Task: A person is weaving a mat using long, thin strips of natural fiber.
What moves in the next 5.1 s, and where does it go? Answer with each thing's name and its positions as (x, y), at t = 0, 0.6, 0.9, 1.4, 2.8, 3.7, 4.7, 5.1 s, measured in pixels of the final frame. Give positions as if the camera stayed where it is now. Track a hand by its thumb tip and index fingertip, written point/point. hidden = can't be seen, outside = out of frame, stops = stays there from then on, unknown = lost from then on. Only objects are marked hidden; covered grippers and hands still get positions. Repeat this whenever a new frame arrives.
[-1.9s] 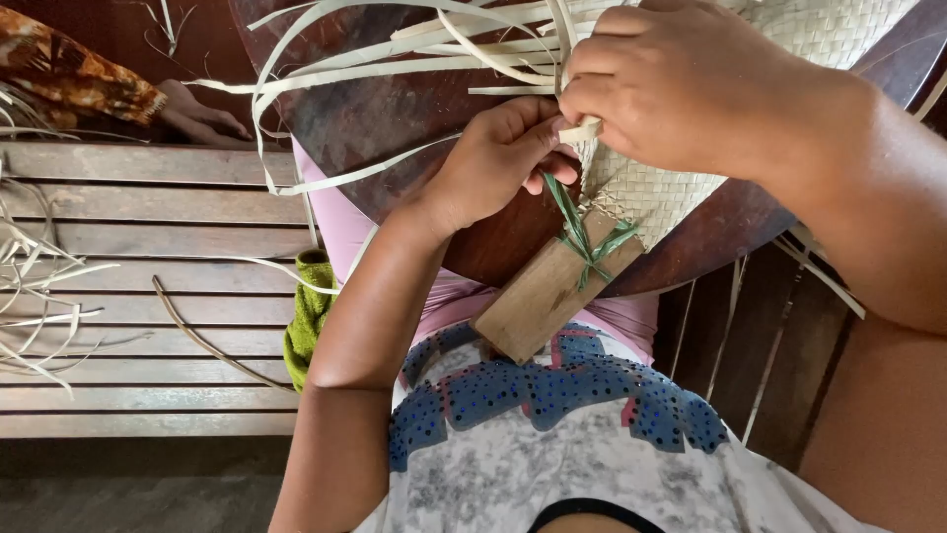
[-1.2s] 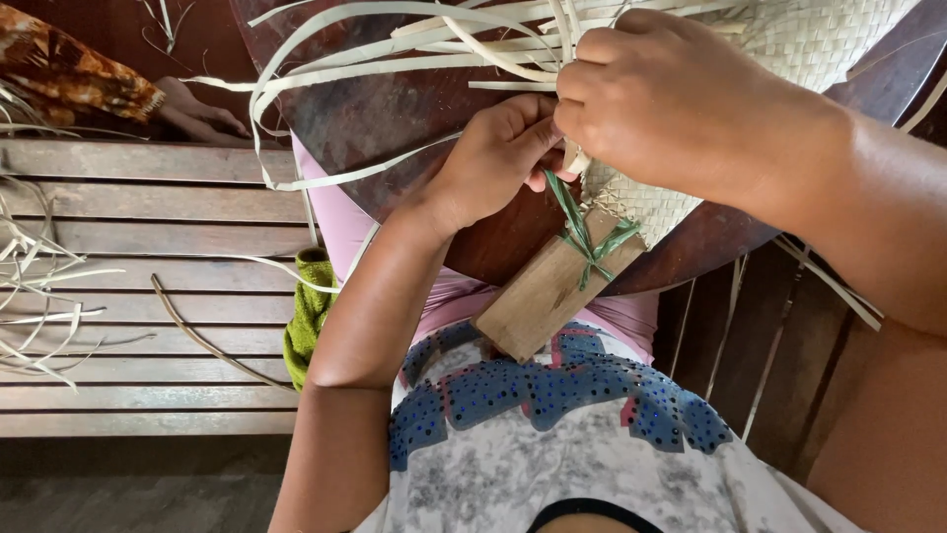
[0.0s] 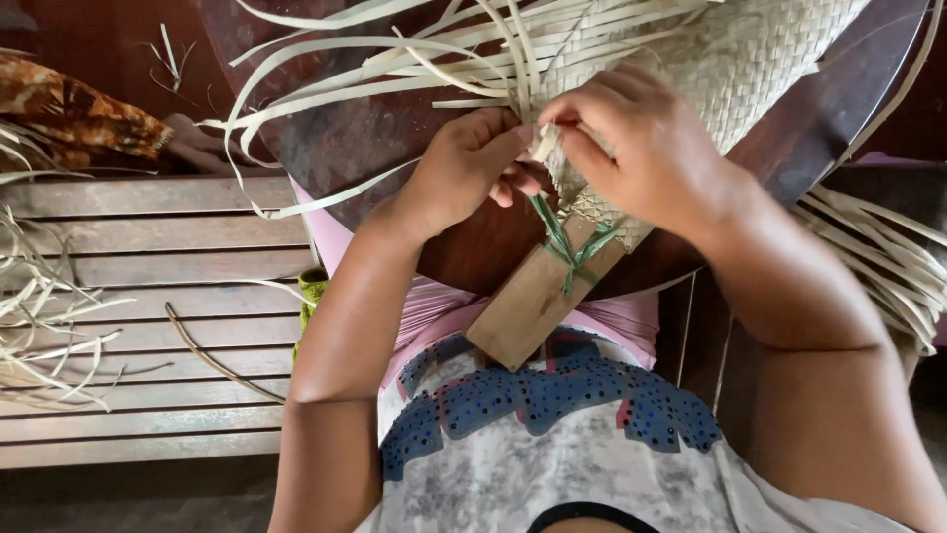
partly woven fiber mat tied to a wooden slat: (703, 74) (724, 87) (728, 86) (716, 89) (711, 94) (709, 99) (708, 104) (728, 99)
left hand: (532, 133)/(523, 154) (512, 159)/(537, 171) (512, 115)/(537, 150) (532, 141)/(516, 168) (530, 144)/(524, 170) (529, 139)/(526, 170) (522, 138)/(515, 181) (519, 127)/(527, 152)
right hand: (559, 120)/(546, 120) (539, 141)/(535, 140) (547, 141)/(541, 137) (548, 131)/(551, 114) (546, 133)/(554, 128) (552, 134)/(558, 129) (551, 133)/(559, 134) (560, 125)/(584, 104)

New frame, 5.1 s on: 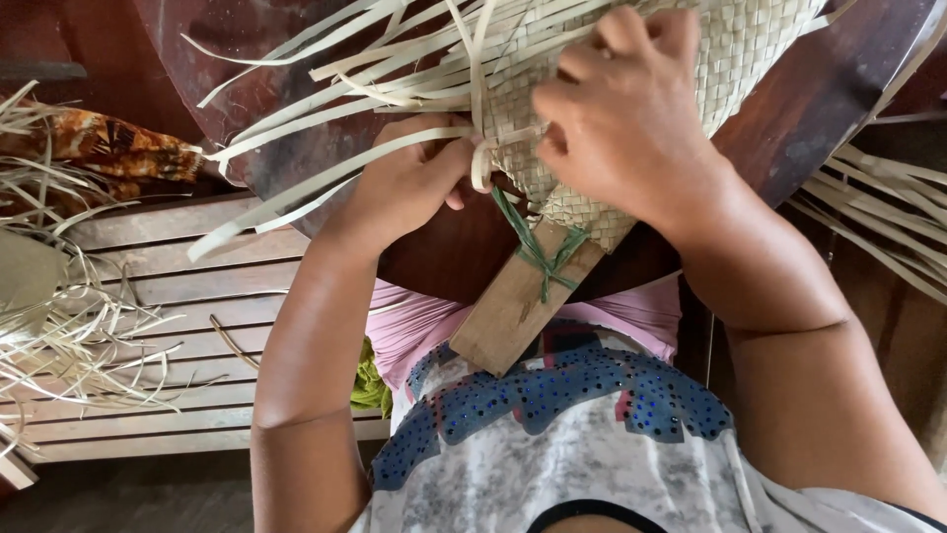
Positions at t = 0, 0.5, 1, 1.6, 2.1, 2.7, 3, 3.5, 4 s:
partly woven fiber mat tied to a wooden slat: (707, 74) (693, 69) (674, 75) (672, 67) (691, 59) (724, 50) (692, 63) stops
left hand: (475, 133)/(494, 156) (487, 139)/(490, 178) (478, 150)/(493, 168) (479, 152)/(491, 160) (486, 140)/(496, 168) (486, 140)/(497, 176) (487, 143)/(496, 176) (480, 138)/(488, 164) (474, 144)/(492, 177)
right hand: (528, 122)/(550, 97) (520, 150)/(521, 128) (488, 176)/(504, 157) (516, 136)/(498, 146) (526, 140)/(540, 115) (575, 117)/(589, 115) (519, 134)/(525, 134) (534, 135)/(511, 136) (540, 129)/(507, 145)

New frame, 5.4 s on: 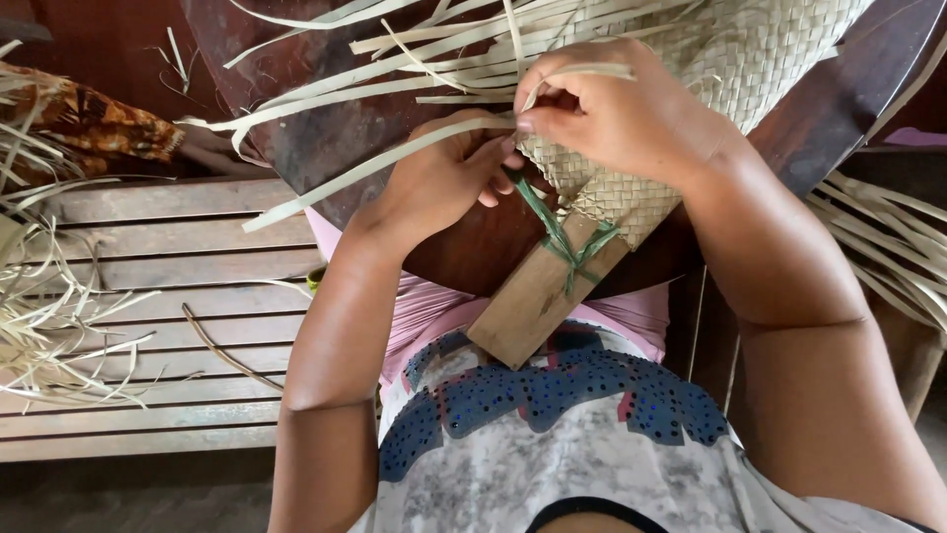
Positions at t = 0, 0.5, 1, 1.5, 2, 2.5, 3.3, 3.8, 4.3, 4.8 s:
partly woven fiber mat tied to a wooden slat: (718, 67) (700, 62) (701, 63) (701, 67) (718, 55) (721, 45) (721, 63) (730, 60) (725, 45) (726, 68)
left hand: (509, 139)/(524, 139) (513, 140)/(520, 163) (514, 135)/(521, 153) (514, 133)/(518, 151) (510, 143)/(513, 151) (514, 138)/(518, 155) (507, 147)/(516, 141) (531, 136)/(519, 148) (493, 136)/(511, 146) (502, 146)/(523, 152)
right hand: (523, 122)/(522, 111) (521, 111)/(519, 103) (533, 123)/(515, 117) (520, 128)/(528, 115) (509, 98)/(538, 102) (514, 95)/(493, 101) (505, 133)/(502, 138) (553, 137)/(554, 138) (554, 157)/(558, 146) (476, 176)/(471, 188)

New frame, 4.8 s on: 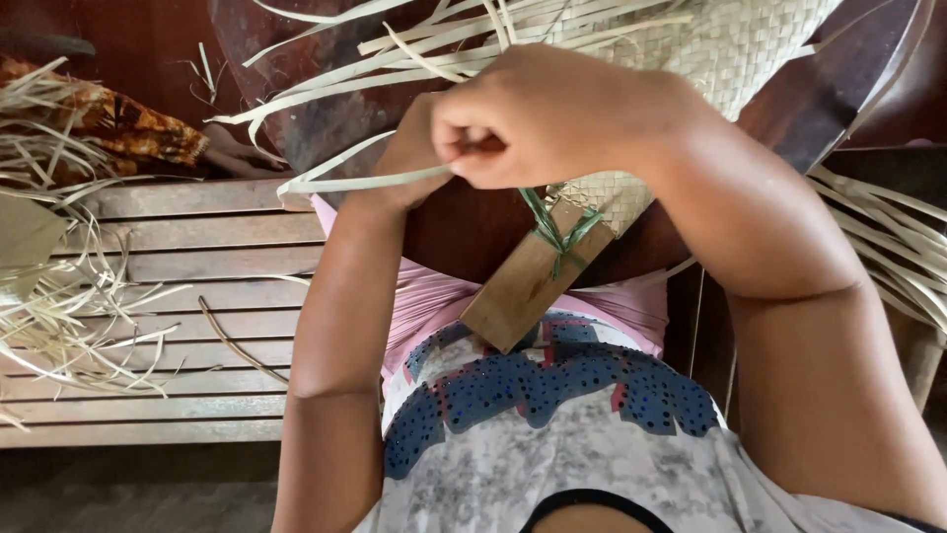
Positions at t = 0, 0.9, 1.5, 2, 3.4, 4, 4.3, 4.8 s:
partly woven fiber mat tied to a wooden slat: (695, 59) (708, 45) (715, 39) (724, 9) (694, 41) (688, 37) (692, 41) (694, 30)
left hand: (494, 138)/(514, 144) (499, 121)/(499, 143) (504, 122)/(508, 138) (497, 126)/(495, 148) (493, 119)/(471, 145) (500, 121)/(501, 127) (499, 118)/(504, 130) (514, 117)/(509, 128)
right hand: (464, 159)/(460, 170) (517, 81)/(538, 94) (544, 90)/(542, 104) (551, 80)/(551, 112) (530, 126)/(505, 113) (520, 111)/(522, 100) (528, 105)/(533, 106) (541, 111)/(555, 116)

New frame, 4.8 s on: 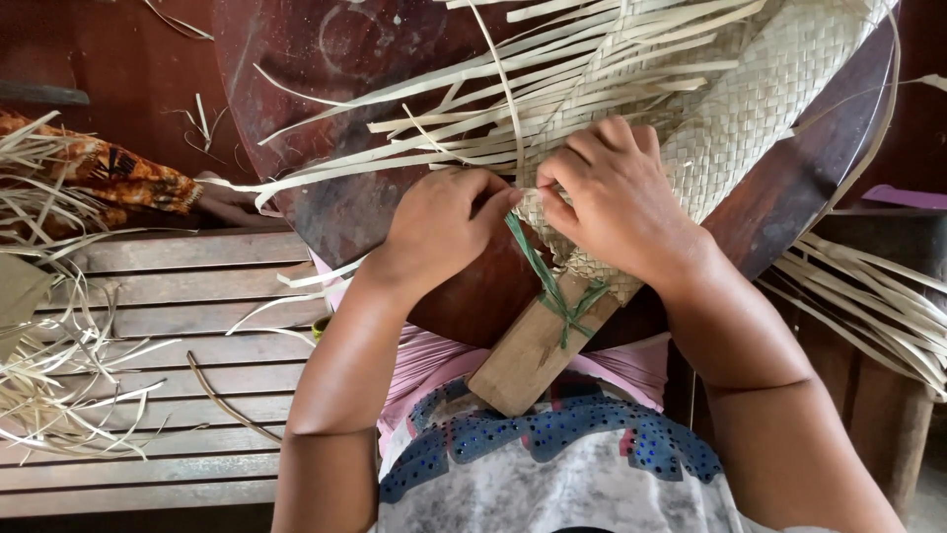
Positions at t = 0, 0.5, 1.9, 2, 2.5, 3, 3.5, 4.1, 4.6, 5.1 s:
partly woven fiber mat tied to a wooden slat: (688, 118) (624, 179) (689, 117) (688, 114) (690, 107) (695, 109) (692, 113) stops
left hand: (520, 191)/(513, 198) (511, 190)/(495, 204) (500, 169)/(509, 172) (502, 168)/(509, 173) (514, 161)/(489, 171) (521, 167)/(507, 175) (472, 191)/(471, 199) (514, 180)/(479, 172) (503, 182)/(507, 171) (482, 171)/(489, 166)
right hand: (545, 185)/(559, 190) (617, 114)/(618, 116) (563, 149)/(557, 163) (566, 150)/(558, 158) (572, 148)/(556, 159) (575, 143)/(552, 152) (547, 173)/(539, 171) (566, 178)/(541, 176) (558, 165)/(547, 166) (557, 171)/(539, 173)

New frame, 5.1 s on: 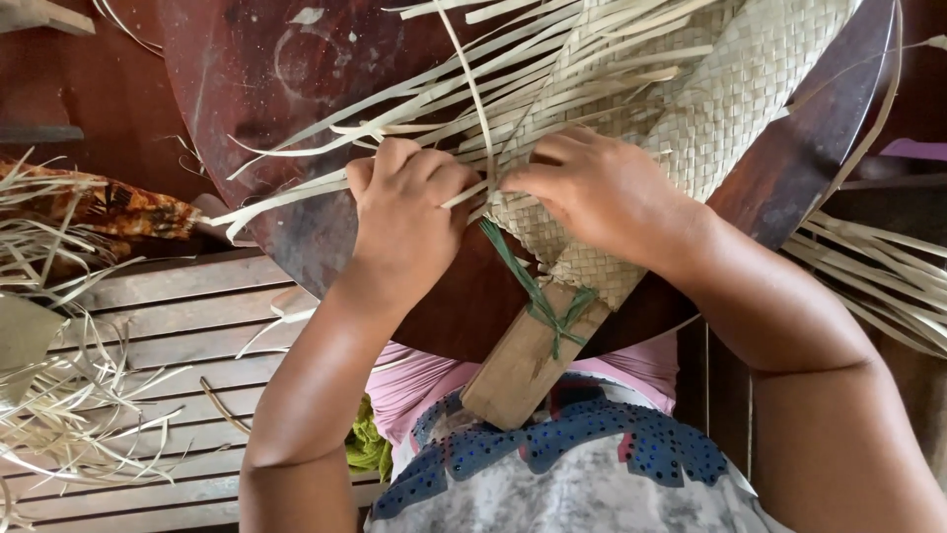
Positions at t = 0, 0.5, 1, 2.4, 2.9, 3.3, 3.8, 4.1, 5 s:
partly woven fiber mat tied to a wooden slat: (666, 111) (660, 107) (667, 102) (671, 156) (659, 169) (620, 211) (629, 184) (633, 170) (617, 170)
left hand: (458, 188)/(464, 182) (491, 192)/(497, 181) (481, 191)/(488, 185) (515, 270)/(526, 260) (338, 185)/(344, 166) outside (522, 528)/(579, 509) (438, 221)/(385, 286) (430, 227)/(434, 251)
right hand: (533, 183)/(515, 187) (526, 180)/(523, 177) (512, 189)/(507, 175) (563, 245)/(612, 164) (515, 274)/(530, 282) (472, 397)/(477, 362) (541, 332)/(500, 305) (528, 400)/(497, 319) (459, 213)/(473, 233)

